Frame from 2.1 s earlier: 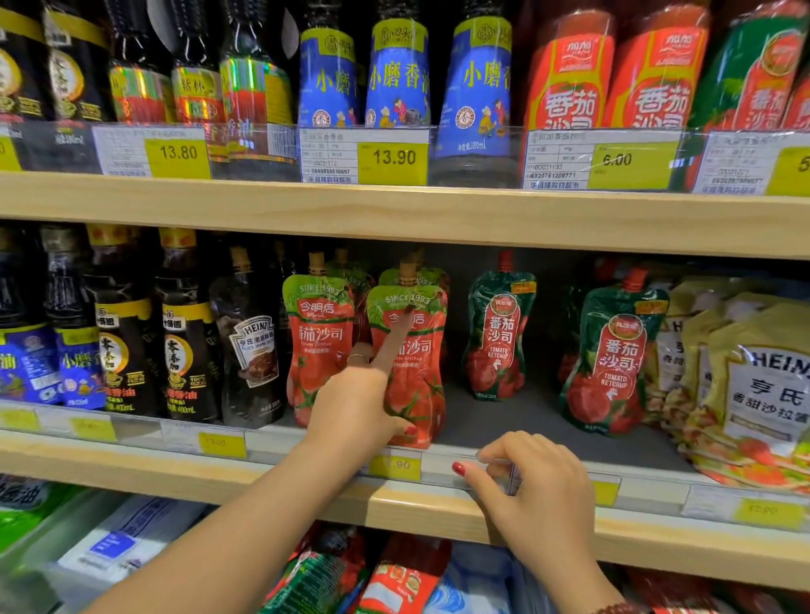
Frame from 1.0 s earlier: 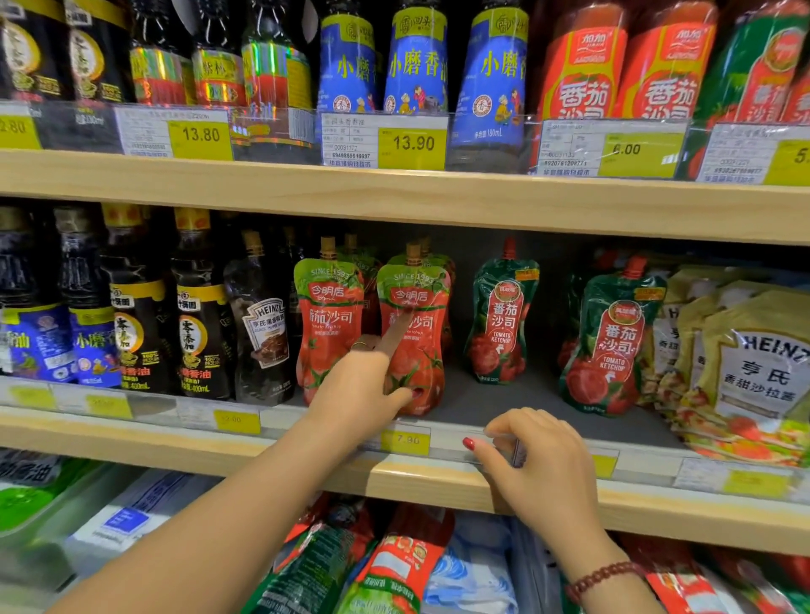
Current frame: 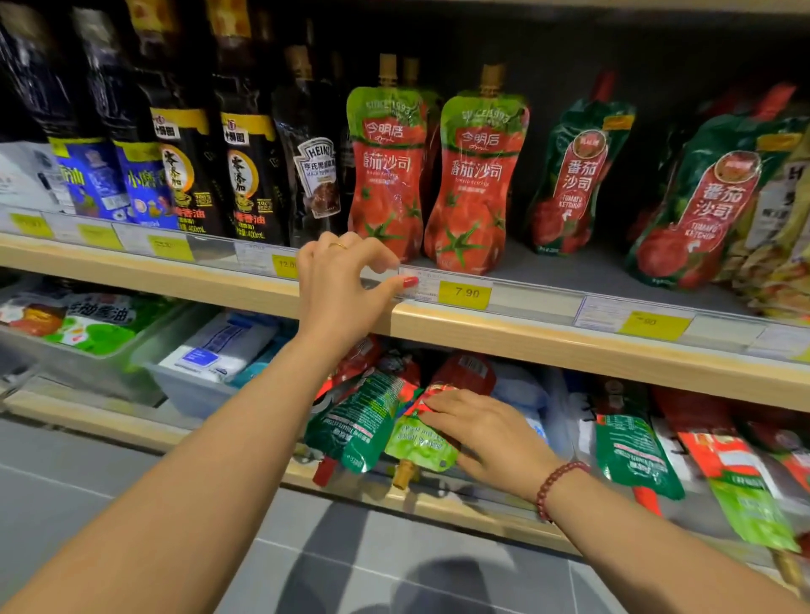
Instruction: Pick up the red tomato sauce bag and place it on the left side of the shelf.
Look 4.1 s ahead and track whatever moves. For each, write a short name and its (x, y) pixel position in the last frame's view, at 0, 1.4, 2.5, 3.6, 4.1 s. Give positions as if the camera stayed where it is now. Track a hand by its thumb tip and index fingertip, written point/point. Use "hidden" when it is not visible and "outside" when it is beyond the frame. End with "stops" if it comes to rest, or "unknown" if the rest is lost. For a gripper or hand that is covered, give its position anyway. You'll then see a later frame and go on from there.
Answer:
red tomato sauce pouch with gold cap: (440, 409) (467, 195) (366, 188) (368, 184) (366, 179)
red tomato sauce pouch with gold cap: (348, 367) (348, 367) (348, 367) (348, 367) (299, 389)
left hand: (413, 271)/(396, 265) (458, 259)/(457, 212) (340, 258)/(329, 258) (343, 260)/(330, 256) (286, 243)/(280, 236)
right hand: (456, 452)/(420, 417) (467, 208)/(472, 173) (361, 204)/(379, 174) (374, 237)/(380, 151) (283, 375)/(285, 337)

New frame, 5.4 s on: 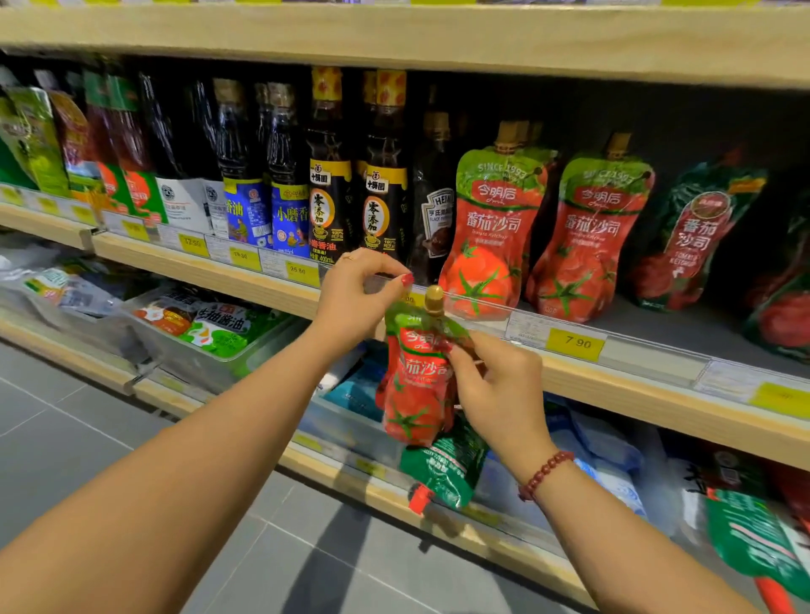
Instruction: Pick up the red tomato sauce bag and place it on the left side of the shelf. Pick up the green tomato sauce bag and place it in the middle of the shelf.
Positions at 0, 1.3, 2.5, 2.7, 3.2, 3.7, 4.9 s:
red tomato sauce pouch with gold cap: (419, 373) (623, 235) (603, 248) stops
green ketchup pouch with red cap: (449, 461) (449, 461) (449, 461) (449, 461) (449, 461) (448, 449) (600, 356)
left hand: (407, 277)/(408, 277) (617, 267)/(592, 229) (595, 305)/(582, 209) (591, 305)/(572, 211) (516, 304)/(510, 285) (485, 321)/(478, 303) (595, 390)/(589, 324)
right hand: (451, 344)/(442, 347) (631, 353)/(637, 347) (633, 339)/(637, 342) (634, 339)/(636, 342) (602, 355)/(605, 342) (478, 489)/(456, 421) (641, 316)/(625, 315)

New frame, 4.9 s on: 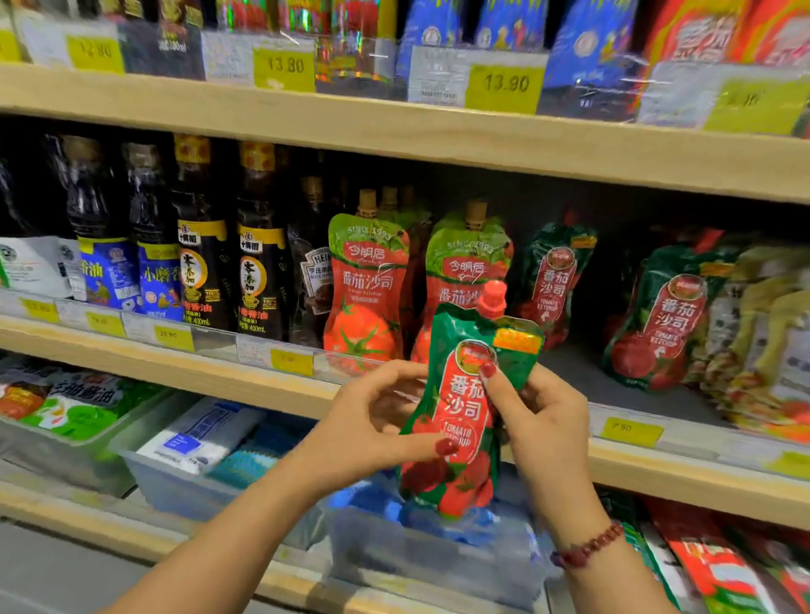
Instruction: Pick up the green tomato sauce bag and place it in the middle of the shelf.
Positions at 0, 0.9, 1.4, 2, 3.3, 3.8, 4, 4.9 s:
green ketchup pouch with red cap: (466, 408) (610, 292) (570, 319) (567, 308) (564, 301) stops
green ketchup pouch with red cap: (635, 538) (635, 538) (635, 538) (635, 538) (635, 538) (608, 548) (608, 542) (695, 437)
left hand: (453, 446)/(449, 379) (606, 327)/(581, 285) (552, 349)/(526, 286) (528, 348)/(557, 250) (607, 413)/(597, 402) (608, 409)/(597, 398) (609, 410)/(598, 398) (686, 487)/(686, 396)
right hand: (485, 370)/(474, 369) (638, 404)/(650, 435) (640, 406)/(653, 434) (638, 405)/(650, 432) (669, 551)/(668, 540) outside/(621, 566) outside/(638, 568) (760, 354)/(747, 359)

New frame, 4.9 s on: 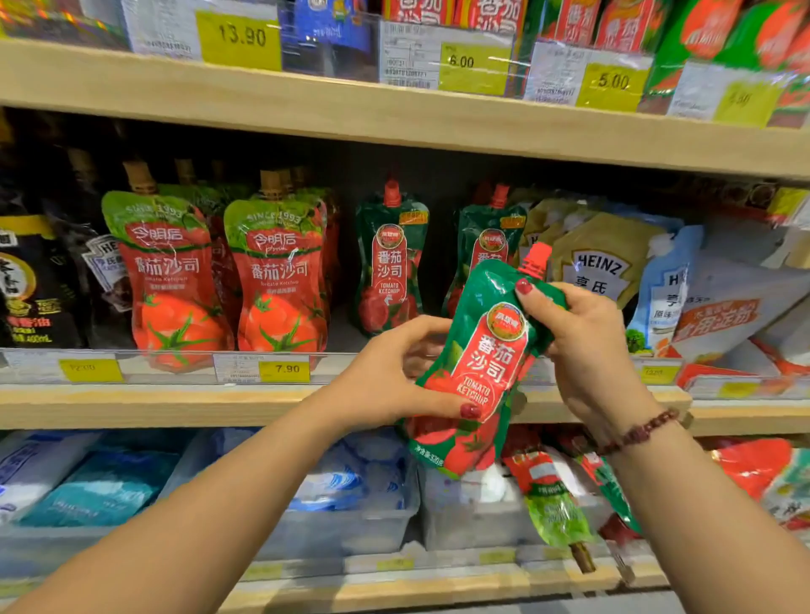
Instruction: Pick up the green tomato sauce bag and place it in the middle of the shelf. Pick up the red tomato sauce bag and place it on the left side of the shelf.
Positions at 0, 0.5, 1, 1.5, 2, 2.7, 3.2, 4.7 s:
green ketchup pouch with red cap: (483, 367) (485, 322) (475, 255) (493, 287) (495, 287) (490, 284) (475, 286) (475, 286)
red tomato sauce pouch with gold cap: (544, 487) (544, 487) (544, 487) (544, 487) (544, 487) (544, 487) (534, 479) (511, 341)
left hand: (471, 410)/(471, 334) (483, 385)/(476, 321) (495, 300)/(458, 247) (502, 340)/(480, 311) (489, 330)/(471, 301) (486, 346)/(442, 342) (476, 367)/(440, 363) (508, 376)/(497, 330)
right hand: (514, 288)/(510, 294) (507, 228)/(517, 256) (500, 357)/(516, 369) (495, 359)/(517, 370) (499, 357)/(515, 369) (497, 359)/(514, 363) (512, 550)/(542, 477) (519, 234)/(526, 238)

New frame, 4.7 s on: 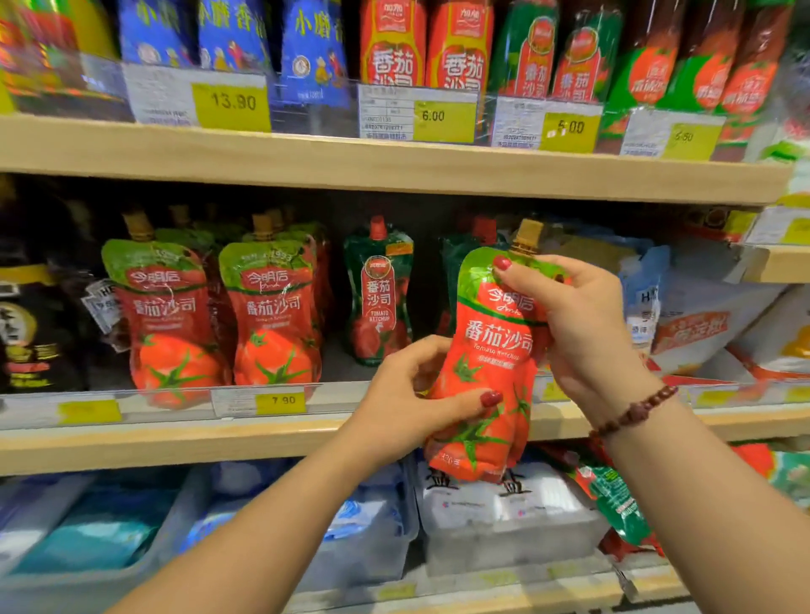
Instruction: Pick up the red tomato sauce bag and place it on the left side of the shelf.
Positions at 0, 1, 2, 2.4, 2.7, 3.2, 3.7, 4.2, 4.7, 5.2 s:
red tomato sauce pouch with gold cap: (492, 365) (334, 315) (154, 310) (161, 296) (177, 302) (168, 312) (188, 322) (189, 323) (185, 320) (176, 327)
left hand: (491, 398)/(480, 355) (216, 376)/(211, 360) (142, 373)/(122, 318) (147, 352)/(128, 307) (165, 353)/(140, 315) (169, 359)/(140, 316) (188, 369)/(166, 337) (196, 369)/(154, 275) (192, 362)/(148, 266) (190, 360)/(139, 297)
right hand: (494, 266)/(500, 270) (286, 371)/(300, 338) (124, 347)/(131, 322) (135, 330)/(147, 306) (157, 335)/(176, 320) (251, 375)/(271, 347) (282, 403)/(303, 395) (283, 404)/(299, 393) (286, 402)/(301, 393) (325, 404)/(332, 385)

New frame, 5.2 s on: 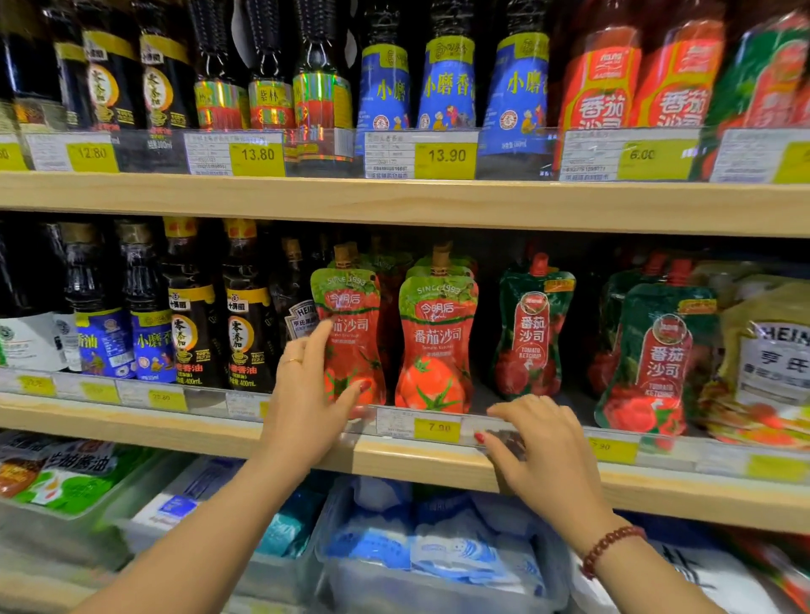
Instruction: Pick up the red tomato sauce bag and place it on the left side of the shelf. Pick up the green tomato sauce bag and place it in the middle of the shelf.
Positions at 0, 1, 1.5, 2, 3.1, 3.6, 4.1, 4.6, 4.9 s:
green ketchup pouch with red cap: hidden outside outside outside (577, 334) (544, 352) (543, 351) (559, 346) (559, 346)
left hand: (362, 380)/(331, 320) (651, 445)/(635, 434) (654, 446)/(642, 435) outside (587, 363)/(571, 321) (552, 385)/(526, 365) (548, 411)/(509, 345) (631, 404)/(611, 363) (657, 403)/(605, 319)
right hand: (482, 440)/(490, 421) outside outside outside (630, 443)/(661, 458) (635, 439)/(657, 454) (636, 439)/(658, 454) (713, 403)/(722, 380) (688, 418)/(692, 383)

